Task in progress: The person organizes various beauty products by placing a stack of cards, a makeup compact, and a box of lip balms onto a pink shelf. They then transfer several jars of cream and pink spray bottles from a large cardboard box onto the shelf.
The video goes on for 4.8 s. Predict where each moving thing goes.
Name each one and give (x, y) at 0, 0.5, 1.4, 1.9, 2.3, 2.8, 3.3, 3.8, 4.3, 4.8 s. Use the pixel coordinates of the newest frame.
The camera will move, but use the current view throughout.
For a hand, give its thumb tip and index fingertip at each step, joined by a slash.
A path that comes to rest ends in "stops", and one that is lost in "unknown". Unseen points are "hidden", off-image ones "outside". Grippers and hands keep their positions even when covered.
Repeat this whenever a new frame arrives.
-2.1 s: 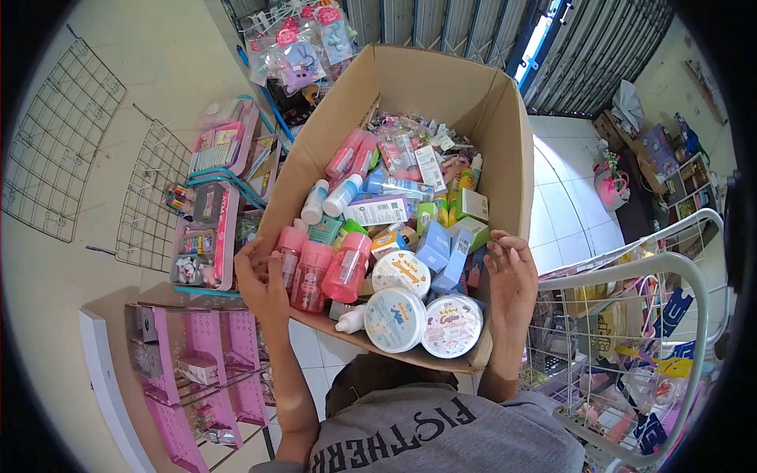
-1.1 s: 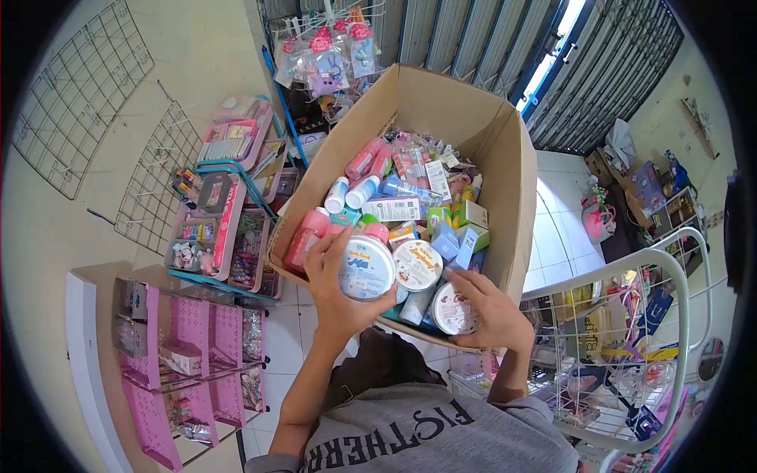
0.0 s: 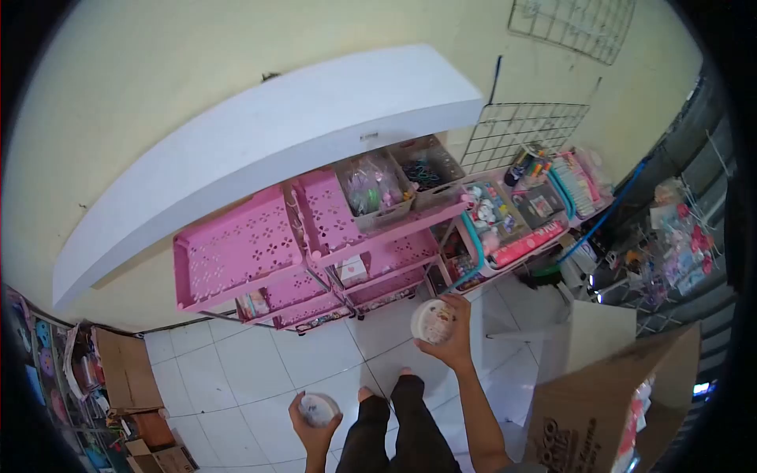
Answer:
white cream jar with blue label: (316, 410) (355, 352) (384, 309) (383, 259) stops
white cream jar with coffee label: (433, 322) hidden hidden hidden hidden (377, 244) stops
white cream jar with orange label: (622, 460) (622, 460) (622, 460) (622, 460) (622, 460) (622, 460) (622, 460) (620, 463) (621, 467) (584, 434)
left hand: (340, 414)/(302, 393) (373, 355)/(340, 337) (402, 315)/(371, 295) (373, 305)/(361, 283) (357, 301)/(352, 272) (457, 356)/(460, 339) (645, 451)/(658, 437) outside/(642, 452) outside/(637, 461) (593, 448)/(598, 426)
right hand: (418, 336)/(447, 292) (365, 256)/(370, 234) (393, 309)/(393, 298) (388, 249)/(392, 244) (380, 260)/(386, 256) (501, 381)/(500, 370) unknown

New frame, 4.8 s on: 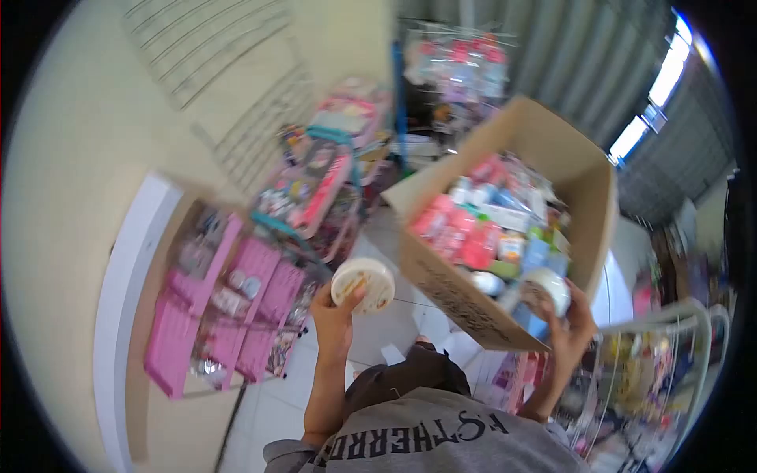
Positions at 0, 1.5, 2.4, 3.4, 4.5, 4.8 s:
white cream jar with orange label: (362, 285) (286, 334) (254, 265) (268, 271) (259, 267) (259, 267)
white cream jar with chocolate label: (544, 292) hidden hidden hidden (244, 261) (244, 261)
left hand: (361, 291)/(352, 273) (281, 333)/(282, 334) (265, 285)/(252, 283) (263, 288)/(256, 279) (385, 283)/(357, 262) (488, 248)/(471, 208)
right hand: (545, 306)/(565, 287) (246, 257)/(244, 250) (256, 260)/(253, 248) (257, 260)/(254, 256) (486, 348)/(486, 320) (588, 300)/(595, 278)

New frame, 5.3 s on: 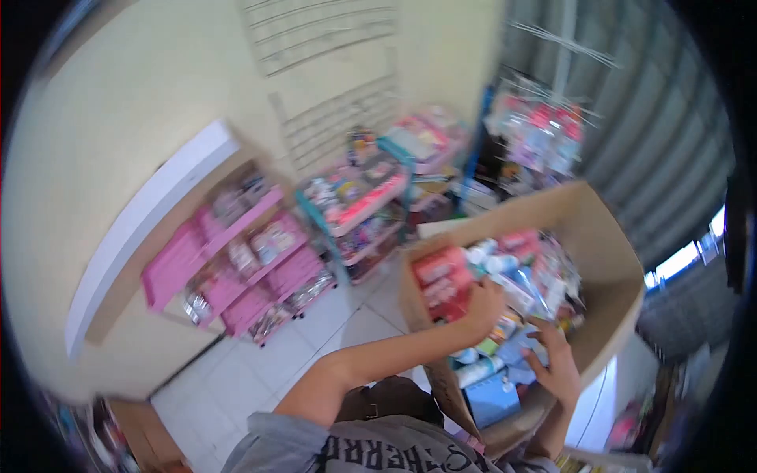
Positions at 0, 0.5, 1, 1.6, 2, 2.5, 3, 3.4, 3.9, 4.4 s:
wide pink bottle with pink cap: (465, 299) (335, 315) (276, 338) (371, 336) (317, 344) (143, 343) (106, 333) (107, 304) (122, 295) (133, 296)
wide pink bottle with pink cap: (445, 290) (445, 290) (455, 293) (530, 309) (429, 309) (182, 283) (116, 303) (123, 277) (147, 282) (169, 254)
left hand: (491, 302)/(486, 299) (329, 302)/(348, 284) (251, 327)/(291, 302) (379, 356)/(370, 294) (345, 366)/(340, 311) (144, 355)/(154, 317) (106, 346)/(116, 319) (121, 307)/(109, 305) (139, 296)/(124, 296) (136, 300)/(143, 293)
right hand: (528, 352)/(535, 319) (471, 292)/(473, 271) (464, 284)/(467, 276) (568, 296)/(539, 239) (450, 248)/(397, 269) (181, 238)/(167, 269) (117, 284)/(118, 294) (127, 265)/(128, 265) (151, 270)/(151, 278) (172, 254)/(172, 235)

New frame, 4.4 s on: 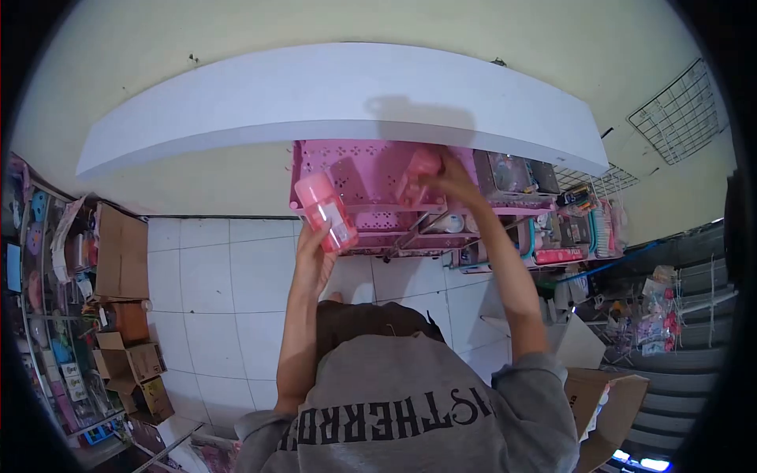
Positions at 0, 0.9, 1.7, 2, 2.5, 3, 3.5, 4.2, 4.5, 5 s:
wide pink bottle with pink cap: (326, 213) (381, 208) (424, 157) (420, 166) (426, 156) stops
wide pink bottle with pink cap: (418, 177) (425, 150) hidden hidden (420, 136) stops
wide pink bottle with pink cap: (599, 389) (599, 389) (599, 389) (599, 389) (599, 389) (599, 389) (600, 390) (609, 382) (613, 366) (612, 360)
left hand: (324, 220)/(331, 204) (397, 224)/(365, 197) (428, 171)/(408, 147) (417, 173)/(400, 148) (520, 323)/(530, 305) (613, 395)/(624, 387) (618, 394)/(627, 391) (617, 402)/(630, 387) (635, 378)/(634, 363) (639, 360)/(631, 366)
right hand: (418, 178)/(425, 145) (418, 154)/(422, 135) (429, 163)/(434, 132) (486, 194)/(492, 173) (569, 415)/(580, 406) (603, 467)/(612, 461) (607, 452)/(617, 445) (610, 467)/(618, 462) stops

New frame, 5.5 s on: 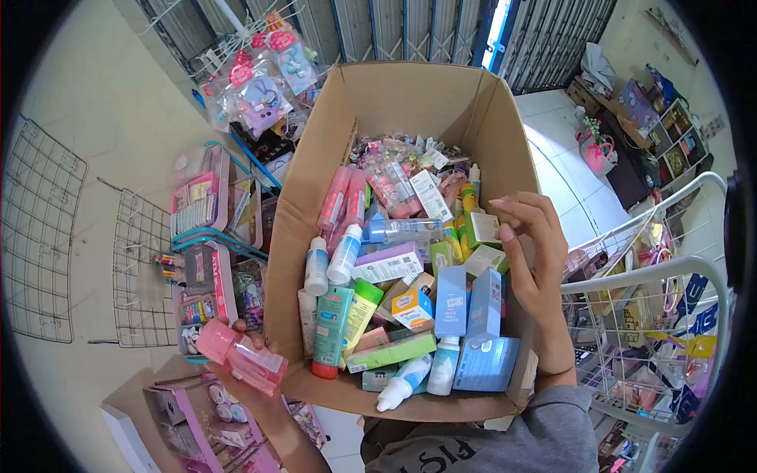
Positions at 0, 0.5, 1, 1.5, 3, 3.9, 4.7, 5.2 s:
wide pink bottle with pink cap: (241, 357) (247, 350) (233, 406) outside outside outside outside outside
slim pink spray bottle: (356, 199) (356, 199) (366, 181) outside hidden outside outside outside
left hand: (199, 366)/(219, 321) (214, 352)/(234, 321) (203, 409)/(219, 387) outside outside outside outside outside
right hand: (508, 228)/(502, 209) (359, 197)/(362, 175) (356, 176)/(351, 172) outside unknown

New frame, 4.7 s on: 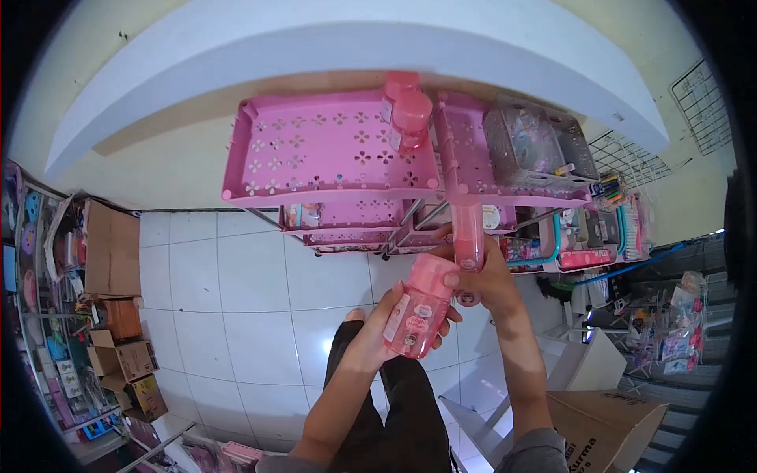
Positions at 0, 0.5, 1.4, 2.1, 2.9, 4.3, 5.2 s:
wide pink bottle with pink cap: (420, 306) (400, 326) (388, 178) (373, 188) (410, 156) (389, 139) hidden
slim pink spray bottle: (467, 242) (451, 263) (486, 175) (507, 225) (441, 132) (356, 136) (246, 104)
left hand: (389, 276)/(445, 285) (381, 294)/(436, 300) (404, 222)/(386, 175) (341, 228)/(360, 187) (401, 179)/(401, 141) (266, 154)/(255, 116) (233, 172)/(236, 160)
right hand: (445, 280)/(442, 231) (430, 297)/(432, 249) (448, 198)/(460, 154) (466, 244)/(475, 210) (433, 158)/(443, 122) (358, 149)/(361, 115) (249, 92)/(244, 83)

